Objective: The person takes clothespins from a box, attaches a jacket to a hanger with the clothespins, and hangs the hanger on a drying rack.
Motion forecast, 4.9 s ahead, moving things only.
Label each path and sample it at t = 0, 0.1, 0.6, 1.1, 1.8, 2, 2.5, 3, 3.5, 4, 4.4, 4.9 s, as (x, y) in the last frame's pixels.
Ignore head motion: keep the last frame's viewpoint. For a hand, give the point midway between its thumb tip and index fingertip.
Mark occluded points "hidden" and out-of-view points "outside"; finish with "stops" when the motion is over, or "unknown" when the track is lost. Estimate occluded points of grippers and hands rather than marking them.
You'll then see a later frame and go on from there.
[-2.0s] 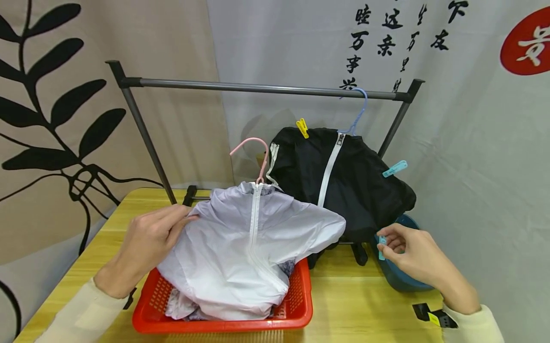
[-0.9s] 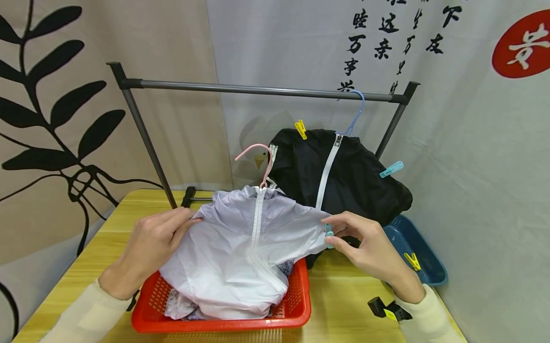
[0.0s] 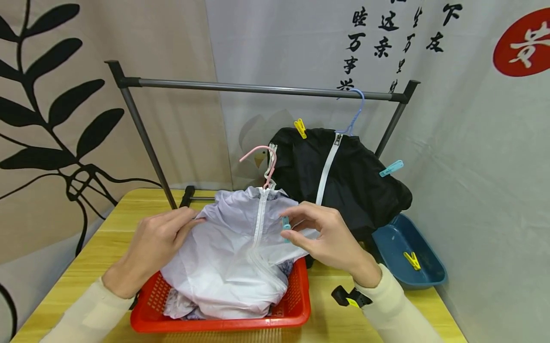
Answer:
light blue clothespin: (286, 227) (282, 224) (263, 214) (246, 205) (219, 201) (214, 202) (212, 205) (210, 201) (206, 201) (203, 201) (199, 201) (192, 201)
pink clothes hanger: (267, 183) (267, 183) (268, 183) (271, 179) (273, 179) (274, 181) (276, 182) (273, 179) (266, 176) (263, 180) (259, 181) (252, 179)
left hand: (194, 223) (193, 223) (194, 221) (198, 220) (199, 220) (200, 219) (199, 222) (201, 218) (198, 214) (195, 211) (190, 212) (187, 211)
right hand: (278, 228) (274, 227) (254, 218) (236, 209) (211, 201) (209, 201) (202, 203) (200, 200) (214, 214) (242, 231) (263, 232) (293, 231)

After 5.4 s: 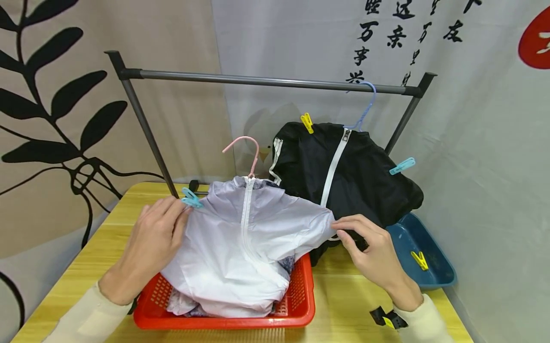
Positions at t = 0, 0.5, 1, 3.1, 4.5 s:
yellow clothespin: (420, 260) (420, 260) (420, 260) (420, 260) (411, 252)
right hand: (332, 232) (364, 235) (384, 236) unknown

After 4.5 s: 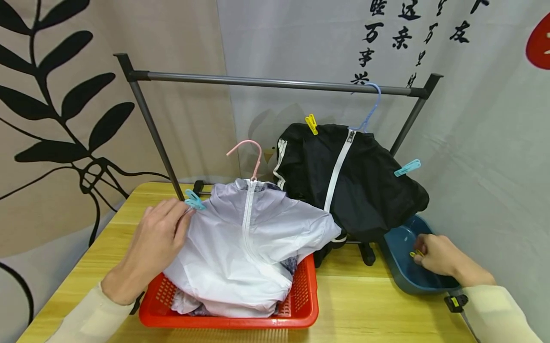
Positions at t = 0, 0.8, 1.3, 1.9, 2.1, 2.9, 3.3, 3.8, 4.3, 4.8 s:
yellow clothespin: (416, 254) (410, 257) (401, 249) (381, 237) (371, 236) (356, 229) (348, 221) (337, 212) (322, 202) (316, 197)
right hand: (409, 253) (394, 252) (384, 245) (369, 237) (360, 237) (346, 229) (339, 221) (328, 209) (314, 199) (311, 192)

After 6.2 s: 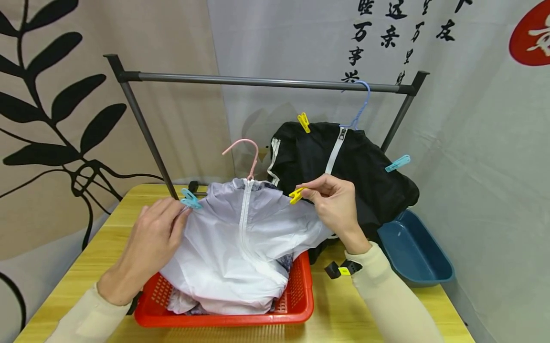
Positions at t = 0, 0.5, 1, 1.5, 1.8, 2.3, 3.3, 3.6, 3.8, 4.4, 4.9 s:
light blue clothespin: (191, 199) (192, 199) (191, 199) (190, 200) (191, 200) (193, 197) (194, 196) (196, 194) (200, 189) (217, 175) (225, 171)
yellow clothespin: (297, 195) (293, 199) (292, 197) (292, 196) (293, 196) (295, 195) (300, 194) (300, 195) (302, 194) (312, 191) (318, 192)
lavender and white jacket: (239, 243) (239, 244) (239, 244) (239, 243) (239, 243) (240, 243) (242, 242) (242, 241) (243, 240) (246, 235) (249, 233)
pink clothes hanger: (250, 175) (252, 176) (251, 176) (250, 176) (250, 176) (253, 175) (254, 173) (255, 172) (258, 169) (272, 163) (279, 161)
left hand: (186, 209) (186, 212) (185, 212) (186, 211) (186, 210) (187, 209) (191, 208) (188, 207) (182, 203) (163, 209) (165, 229)
right hand: (297, 189) (292, 192) (289, 192) (289, 189) (292, 190) (292, 206) (299, 211) (300, 209) (303, 209) (312, 208) (317, 208)

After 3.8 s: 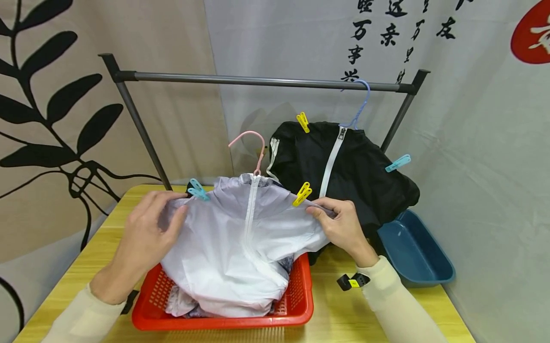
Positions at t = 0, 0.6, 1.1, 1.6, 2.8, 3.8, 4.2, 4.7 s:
light blue clothespin: (198, 190) (215, 176) (223, 172) (226, 171) (232, 163) (241, 154) (241, 153) (249, 151)
yellow clothespin: (302, 194) (312, 192) (318, 192) (319, 192) (325, 191) (328, 187) (328, 187) (333, 189)
lavender and white jacket: (242, 241) (245, 237) (248, 234) (249, 234) (247, 231) (252, 226) (255, 226) (252, 222)
pink clothes hanger: (257, 170) (271, 163) (278, 161) (281, 161) (288, 156) (295, 150) (295, 149) (302, 150)
red plastic basket: (225, 278) (225, 278) (225, 278) (223, 272) (206, 272) (211, 270) stops
left hand: (179, 204) (161, 210) (163, 230) (163, 234) (145, 236) (193, 263) (202, 271) (172, 223)
right hand: (302, 210) (312, 209) (316, 208) (318, 210) (321, 209) (324, 203) (324, 203) (328, 204)

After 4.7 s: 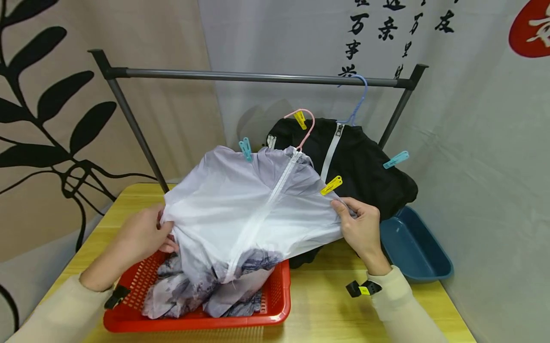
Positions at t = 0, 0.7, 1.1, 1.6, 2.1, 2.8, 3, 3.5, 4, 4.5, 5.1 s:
light blue clothespin: (246, 149) (249, 147) (246, 152) (236, 166) (231, 174) (231, 171) (232, 168) (235, 164) (239, 151) (258, 122) (274, 116)
yellow clothespin: (331, 186) (332, 185) (330, 187) (322, 194) (317, 197) (318, 196) (320, 195) (323, 193) (329, 184) (346, 170) (357, 164)
lavender and white jacket: (249, 220) (252, 219) (253, 221) (256, 225) (254, 228) (254, 226) (255, 224) (259, 218) (267, 198) (283, 173) (299, 167)
pink clothes hanger: (299, 147) (301, 147) (298, 151) (285, 162) (279, 167) (280, 165) (282, 162) (285, 159) (292, 148) (314, 125) (326, 120)
left hand: (168, 223) (213, 237) (231, 263) (234, 269) (226, 255) (222, 251) (221, 247) (217, 238) (227, 205) (240, 168) (260, 166)
right hand: (326, 202) (327, 201) (326, 204) (320, 210) (316, 213) (315, 212) (317, 212) (320, 209) (327, 201) (341, 187) (351, 180)

